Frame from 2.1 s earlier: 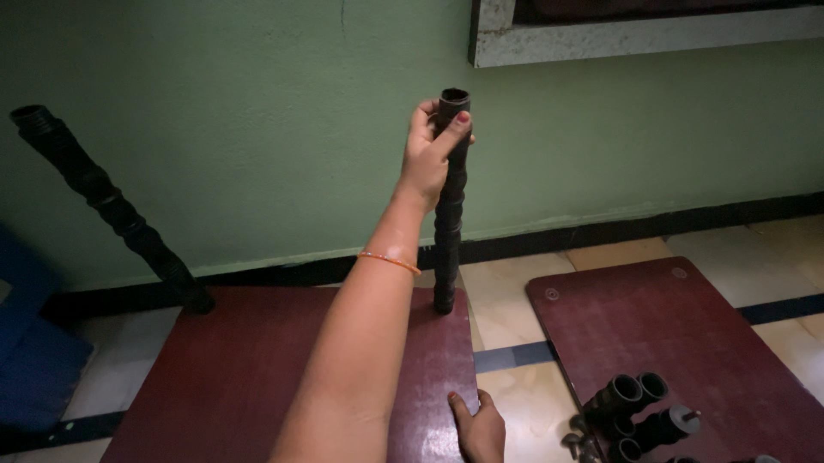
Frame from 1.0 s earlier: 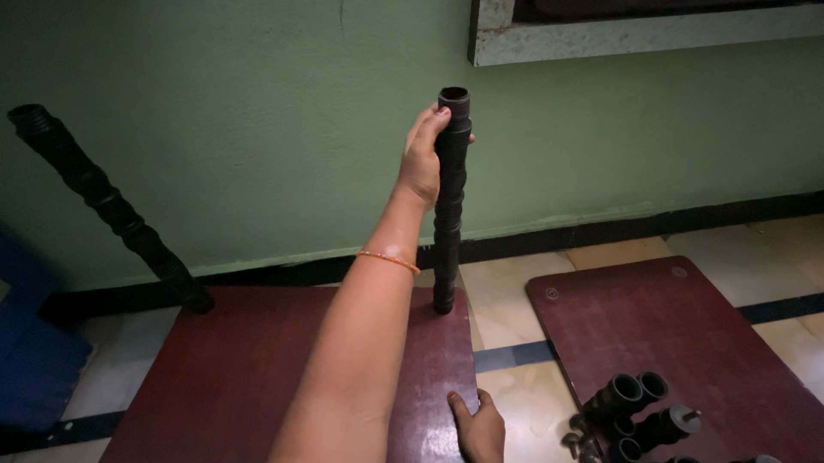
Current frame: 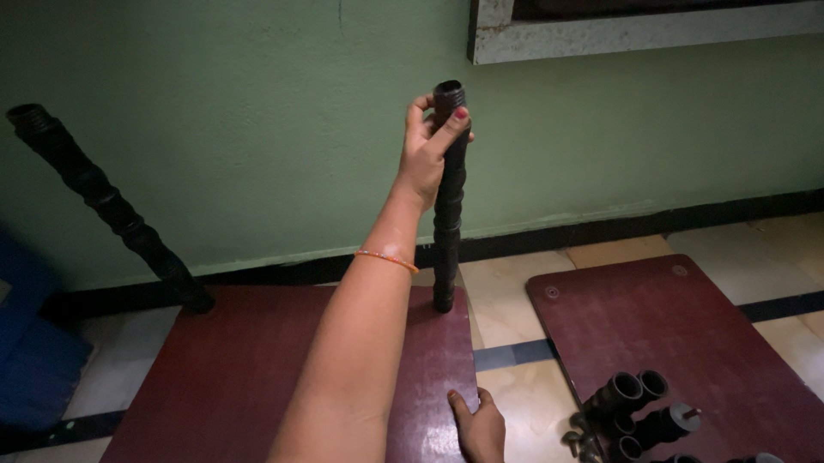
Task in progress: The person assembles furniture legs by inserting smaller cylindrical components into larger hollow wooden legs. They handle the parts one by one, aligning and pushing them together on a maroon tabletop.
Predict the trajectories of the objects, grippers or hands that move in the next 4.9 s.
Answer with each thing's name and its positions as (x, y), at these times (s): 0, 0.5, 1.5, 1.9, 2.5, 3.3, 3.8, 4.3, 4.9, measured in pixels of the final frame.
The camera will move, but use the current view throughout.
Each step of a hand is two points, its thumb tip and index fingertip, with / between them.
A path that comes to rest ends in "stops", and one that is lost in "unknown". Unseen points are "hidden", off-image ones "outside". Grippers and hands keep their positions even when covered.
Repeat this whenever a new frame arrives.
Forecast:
short black threaded connector: (449, 98) (436, 96) (418, 396) (423, 402) (432, 399) (601, 449) (608, 441) (611, 440) (605, 444)
left hand: (461, 114)/(447, 100) (439, 101)/(441, 102) (432, 408)/(412, 385) (435, 414)/(413, 389) (431, 420)/(409, 387) (434, 412)/(414, 387) stops
right hand: (452, 393)/(476, 392) (452, 393)/(476, 392) (453, 388)/(476, 384) (455, 393)/(480, 378) (429, 405)/(442, 380) (587, 428)/(616, 444) (588, 426)/(614, 450) (596, 437)/(615, 455) (599, 434)/(604, 444)

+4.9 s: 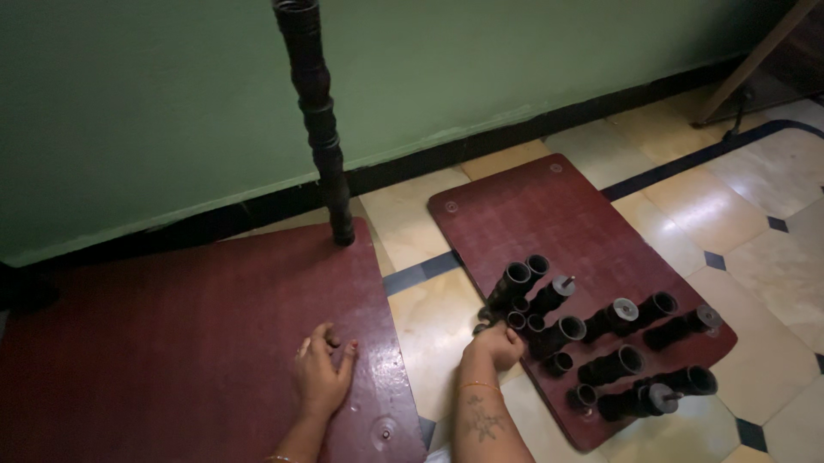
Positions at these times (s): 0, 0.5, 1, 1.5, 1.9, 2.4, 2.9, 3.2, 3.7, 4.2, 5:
long black turned table leg: (321, 126) (321, 126) (321, 126) (321, 126) (321, 126) (327, 150) (328, 148) (325, 144) (324, 152) (317, 152) (336, 149)
left hand: (352, 343)/(328, 327) (350, 347)/(328, 330) (303, 399)/(293, 356) (212, 408)/(225, 378) (223, 397)/(232, 370) (218, 407)/(222, 361) (216, 431)/(217, 363) (215, 416)/(220, 359) (216, 416)/(220, 359) (316, 261)/(281, 228) (348, 181)/(332, 165)
right hand: (500, 322)/(505, 329) (451, 285)/(458, 286) (387, 302)/(400, 288) (353, 223)/(375, 196) (262, 64)/(293, 0) (278, 60)/(321, 50) (280, 58)/(317, 37) (277, 58)/(308, 33) (282, 55)/(316, 41) (269, 55)/(304, 43) (269, 62)/(300, 48)

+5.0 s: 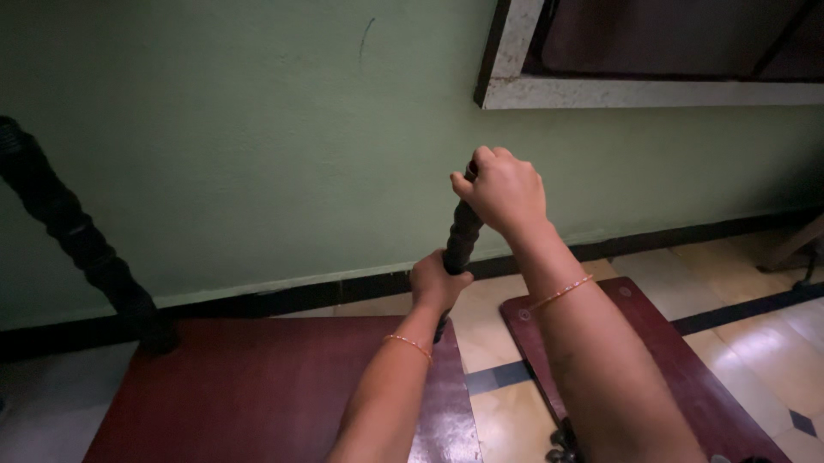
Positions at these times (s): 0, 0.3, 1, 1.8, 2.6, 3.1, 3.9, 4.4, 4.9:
long black turned table leg: (460, 244) (462, 247) (461, 246) (461, 246) (443, 242) (417, 255) (421, 265) (451, 273) (460, 274)
maroon tabletop with attached leg: (286, 396) (286, 396) (286, 396) (286, 396) (283, 430) (264, 440) (247, 461) outside outside
left hand: (469, 275)/(453, 257) (471, 278)/(455, 259) (472, 276)/(454, 257) (472, 278)/(454, 256) (476, 274)/(455, 255) (457, 289)/(437, 271) (462, 301)/(441, 279) (502, 322)/(481, 298) (503, 325)/(483, 297)
right hand: (455, 178)/(480, 171) (459, 197)/(469, 175) (478, 200)/(469, 172) (489, 209)/(479, 157) (452, 429)/(460, 420) (423, 451)/(421, 441) (425, 431)/(416, 435) (444, 427)/(437, 429) (449, 419)/(441, 419)

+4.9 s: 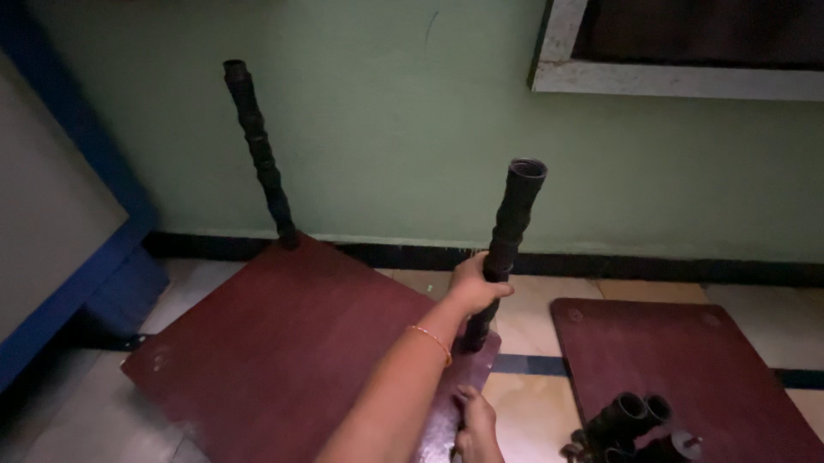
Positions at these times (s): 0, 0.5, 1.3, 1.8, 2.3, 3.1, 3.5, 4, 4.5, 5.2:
maroon tabletop with attached leg: (309, 363) (312, 339) (311, 337) (314, 344) stops
left hand: (511, 290)/(499, 264) (533, 204)/(536, 175) (523, 207)/(508, 173) (513, 231)/(503, 185) (505, 247)/(500, 190) (498, 267)/(488, 232) (496, 252)/(501, 240) (503, 249)/(501, 236) (505, 250)/(496, 233) (489, 253)/(488, 226)
right hand: (462, 387)/(457, 387) (466, 381)/(464, 375) stops

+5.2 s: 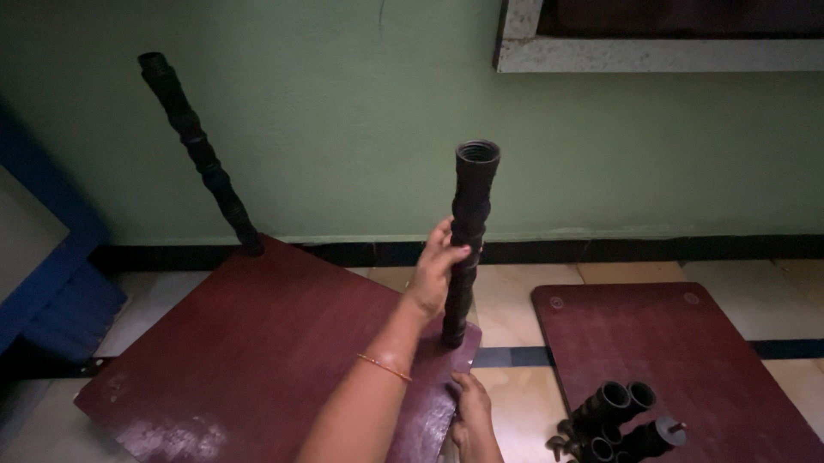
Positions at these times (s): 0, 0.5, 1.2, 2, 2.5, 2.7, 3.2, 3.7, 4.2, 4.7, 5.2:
left hand: (462, 253)/(460, 224) (458, 245)/(469, 228) (481, 257)/(477, 232) (473, 249)/(466, 226) (476, 254)/(461, 223) (448, 241)/(466, 222) (472, 263)/(470, 224) (474, 257)/(457, 222) (472, 259)/(466, 223) (462, 253)/(468, 225) (476, 248)/(477, 232)

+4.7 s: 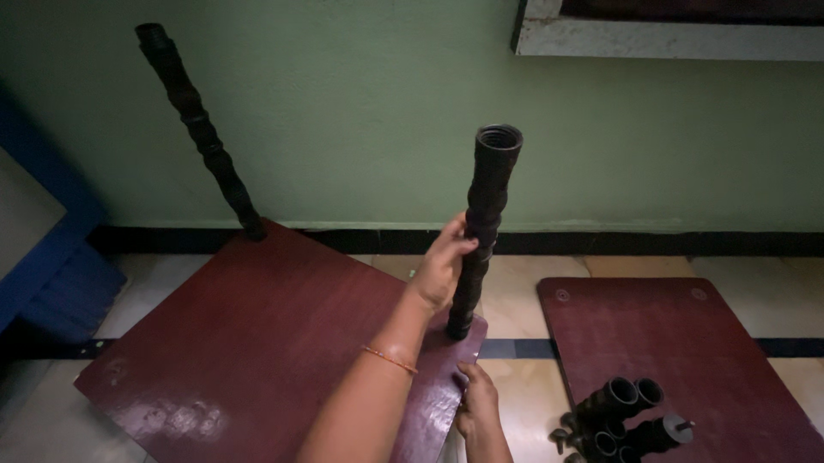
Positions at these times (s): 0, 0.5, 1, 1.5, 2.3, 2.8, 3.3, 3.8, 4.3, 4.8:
left hand: (473, 245)/(479, 216) (487, 241)/(488, 224) (456, 225)/(483, 219) (460, 232)/(478, 219) (467, 236)/(471, 214) (464, 236)/(474, 220) (467, 234)/(477, 212) (475, 243)/(469, 211) (464, 232)/(474, 215) (465, 235)/(469, 219)

